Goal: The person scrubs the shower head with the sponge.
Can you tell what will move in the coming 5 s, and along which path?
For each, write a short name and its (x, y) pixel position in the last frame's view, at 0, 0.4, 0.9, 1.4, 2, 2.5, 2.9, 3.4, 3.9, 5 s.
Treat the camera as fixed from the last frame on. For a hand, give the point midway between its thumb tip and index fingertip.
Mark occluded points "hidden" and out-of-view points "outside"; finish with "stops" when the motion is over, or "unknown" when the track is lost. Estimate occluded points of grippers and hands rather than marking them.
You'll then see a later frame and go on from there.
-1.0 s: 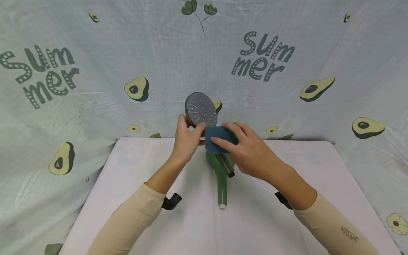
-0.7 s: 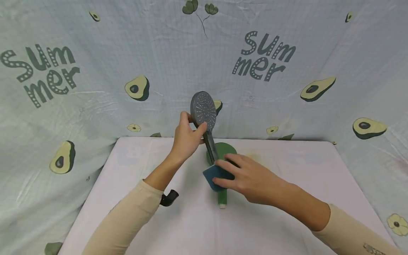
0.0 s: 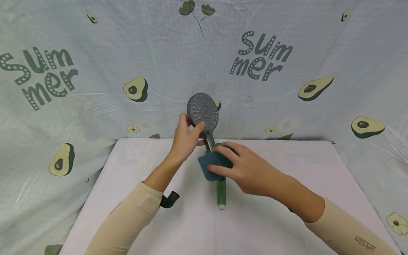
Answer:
gray metallic shower head: (207, 127) (205, 127) (207, 128) (195, 122) (197, 124) (201, 125) (199, 127) (193, 134) (204, 144) (210, 144)
blue and mint sponge: (215, 166) (223, 165) (226, 131) (234, 168) (214, 176) (225, 172) (228, 168) (236, 161) (236, 158) (217, 185)
left hand: (198, 120) (193, 119) (196, 120) (181, 114) (183, 116) (186, 115) (188, 115) (179, 112) (194, 123) (202, 131)
right hand: (217, 170) (219, 170) (225, 136) (231, 173) (216, 182) (222, 176) (226, 175) (234, 168) (234, 163) (218, 190)

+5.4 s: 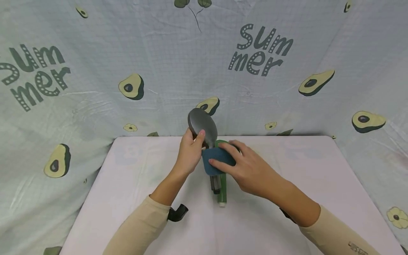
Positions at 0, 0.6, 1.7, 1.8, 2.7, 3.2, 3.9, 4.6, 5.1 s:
gray metallic shower head: (207, 140) (203, 134) (198, 130) (200, 131) (199, 134) (198, 131) (202, 133) (199, 129) (199, 132)
blue and mint sponge: (219, 160) (216, 190) (229, 181) (229, 184) (227, 181) (215, 183) (217, 184) (230, 161) (228, 172)
left hand: (199, 127) (190, 123) (183, 117) (183, 117) (186, 124) (182, 122) (185, 121) (183, 118) (181, 121)
right hand: (217, 168) (213, 194) (229, 185) (229, 187) (225, 189) (216, 189) (220, 185) (230, 165) (226, 178)

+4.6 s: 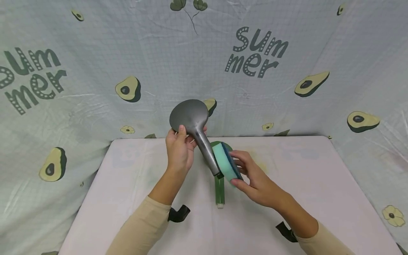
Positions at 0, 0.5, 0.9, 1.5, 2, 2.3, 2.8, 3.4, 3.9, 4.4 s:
gray metallic shower head: (196, 131) (196, 134) (193, 136) (181, 146) (171, 162) (168, 166) stops
blue and mint sponge: (227, 163) (225, 174) (224, 176) (252, 167) (262, 163) (265, 162) (274, 161) (288, 148) stops
left hand: (180, 120) (178, 123) (175, 126) (167, 136) (162, 151) (159, 156) (158, 156) (154, 158) (151, 154) (155, 150)
right hand: (227, 167) (223, 180) (223, 182) (251, 173) (259, 169) (262, 168) (270, 165) (285, 150) (289, 147) (289, 150)

